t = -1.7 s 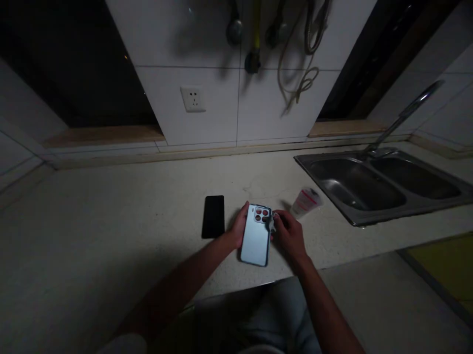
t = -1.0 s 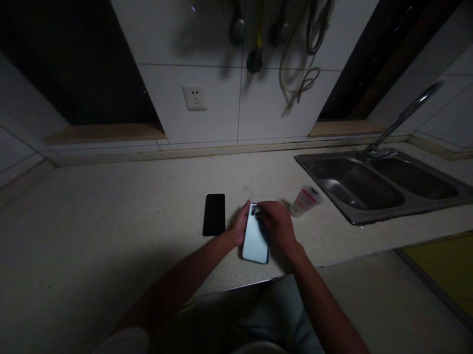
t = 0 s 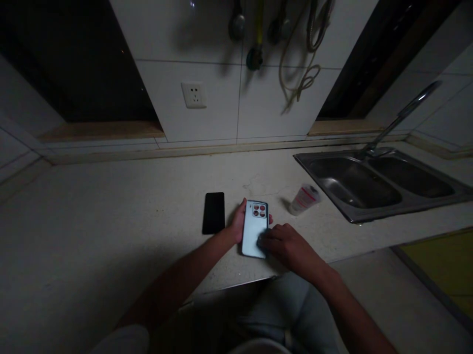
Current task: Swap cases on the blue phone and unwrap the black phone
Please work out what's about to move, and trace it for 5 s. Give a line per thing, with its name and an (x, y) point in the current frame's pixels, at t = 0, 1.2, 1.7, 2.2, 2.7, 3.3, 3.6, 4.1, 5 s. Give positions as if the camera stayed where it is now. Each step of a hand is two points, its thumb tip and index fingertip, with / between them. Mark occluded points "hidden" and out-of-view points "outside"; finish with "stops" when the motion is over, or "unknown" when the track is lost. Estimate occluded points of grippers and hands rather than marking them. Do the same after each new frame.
light blue cartoon phone case: (255, 229) (254, 228) (252, 233) (251, 224) (251, 215) (253, 218) (257, 216) (257, 223) (257, 219)
small white cleaning wipe: (261, 241) hidden hidden hidden (258, 230) (255, 216) (250, 228) (258, 219) (249, 238)
right hand: (267, 246)/(261, 248) (275, 241)/(267, 241) (251, 204)/(246, 203) (238, 233)/(230, 232) (261, 256)/(250, 253) (258, 223)/(251, 221) (248, 250)/(236, 249) (267, 219)/(259, 214) (253, 245)/(249, 248)

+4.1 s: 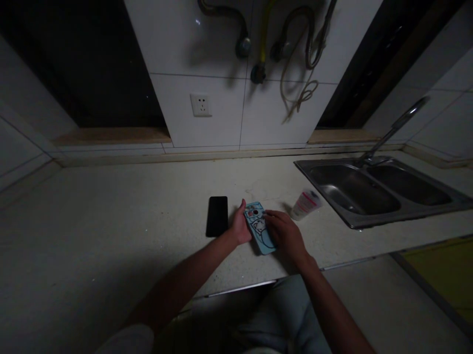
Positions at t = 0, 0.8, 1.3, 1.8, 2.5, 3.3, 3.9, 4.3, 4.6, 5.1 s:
light blue cartoon phone case: (259, 227) (259, 222) (263, 231) (258, 221) (262, 231) (275, 220) (267, 222) stops
small white cleaning wipe: (260, 223) (252, 241) (266, 219) (268, 229) (273, 245) (289, 258) hidden hidden hidden hidden
left hand: (245, 200)/(263, 206) (240, 201)/(263, 205) (246, 201)/(267, 208) (245, 202)/(267, 207) (240, 200)/(261, 212) (267, 215)/(258, 206) (257, 214)/(253, 216) (236, 204)/(230, 194) (233, 209)/(217, 194) (229, 213)/(219, 200)
right hand: (269, 223)/(261, 218) (256, 248)/(252, 251) (268, 215)/(263, 214) (251, 236)/(245, 237) (277, 248)/(273, 249) (286, 238)/(286, 233) (276, 232)/(276, 238) (278, 233)/(276, 238) (278, 231)/(277, 231) (278, 232)/(276, 232)

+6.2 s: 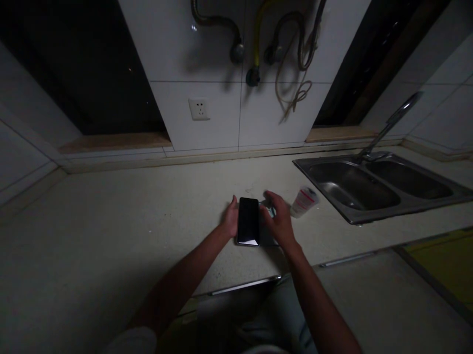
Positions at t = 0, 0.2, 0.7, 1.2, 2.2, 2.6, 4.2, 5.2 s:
smartphone with black screen and white back: (248, 221) (245, 223) (248, 221) (245, 222) (246, 213) (246, 218) (235, 217) (235, 214)
small white cleaning wipe: (269, 210) (243, 202) (253, 228) (247, 223) (237, 215) (253, 215) (247, 198) (223, 214)
left hand: (235, 196)/(257, 204) (234, 196)/(256, 203) (242, 199)/(260, 206) (241, 198)/(258, 201) (233, 197)/(255, 199) (237, 196)/(257, 201) (235, 194)/(247, 198) (235, 196)/(254, 198)
right hand: (261, 207)/(263, 194) (240, 218)/(236, 206) (258, 252)/(249, 236) (245, 218)/(242, 204) (243, 229)/(232, 227) (262, 227)/(252, 222) (253, 204)/(247, 201) (233, 223)/(224, 219)

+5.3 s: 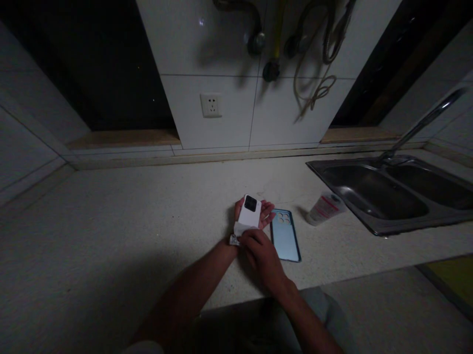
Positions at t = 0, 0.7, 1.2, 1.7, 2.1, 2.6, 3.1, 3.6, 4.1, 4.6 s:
light blue cartoon phone case: (285, 235) (285, 235) (285, 235) (285, 235) (285, 235) (287, 234) (278, 229) (267, 230) (264, 218) (266, 217)
smartphone with black screen and white back: (248, 218) (248, 216) (255, 219) (264, 213) (270, 223) (274, 227) (269, 223) (264, 222) (263, 217) (265, 217)
small white cleaning wipe: (238, 233) (252, 238) (256, 259) (271, 244) (304, 237) (312, 234) stops
left hand: (245, 198)/(264, 201) (242, 195)/(248, 201) (248, 197)/(251, 202) (260, 205)/(265, 203) (270, 218)/(271, 213) (272, 218)/(272, 219) (268, 211)/(266, 216) (259, 208)/(259, 209) (255, 206)/(255, 205) (257, 205)/(247, 197)
right hand: (247, 243)/(236, 239) (253, 246)/(252, 246) (260, 246)/(263, 252) (285, 232)/(286, 234) (311, 231)/(307, 230) (291, 236)/(288, 230) (283, 229)/(280, 227) (274, 223)/(271, 224) (268, 218)/(269, 220) (273, 217)/(269, 215)

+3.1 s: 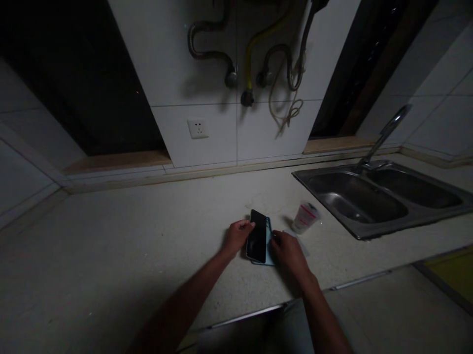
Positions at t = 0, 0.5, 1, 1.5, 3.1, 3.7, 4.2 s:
light blue cartoon phone case: (267, 241) (255, 243) (251, 231) (252, 230) (252, 232) (256, 224) (254, 228)
smartphone with black screen and white back: (256, 236) (253, 234) (251, 230) (253, 229) (251, 232) (257, 223) (253, 227)
left hand: (255, 223)/(254, 228) (247, 221)/(248, 222) (243, 219)/(244, 218) (244, 219)/(236, 211) (237, 210)/(239, 220) (258, 237)/(255, 237) (248, 218)/(243, 236)
right hand: (272, 241)/(269, 239) (262, 235)/(260, 236) (255, 231)/(258, 233) (259, 229)/(256, 228) (255, 234)/(256, 238) (260, 227)/(259, 227) (258, 229)/(256, 229)

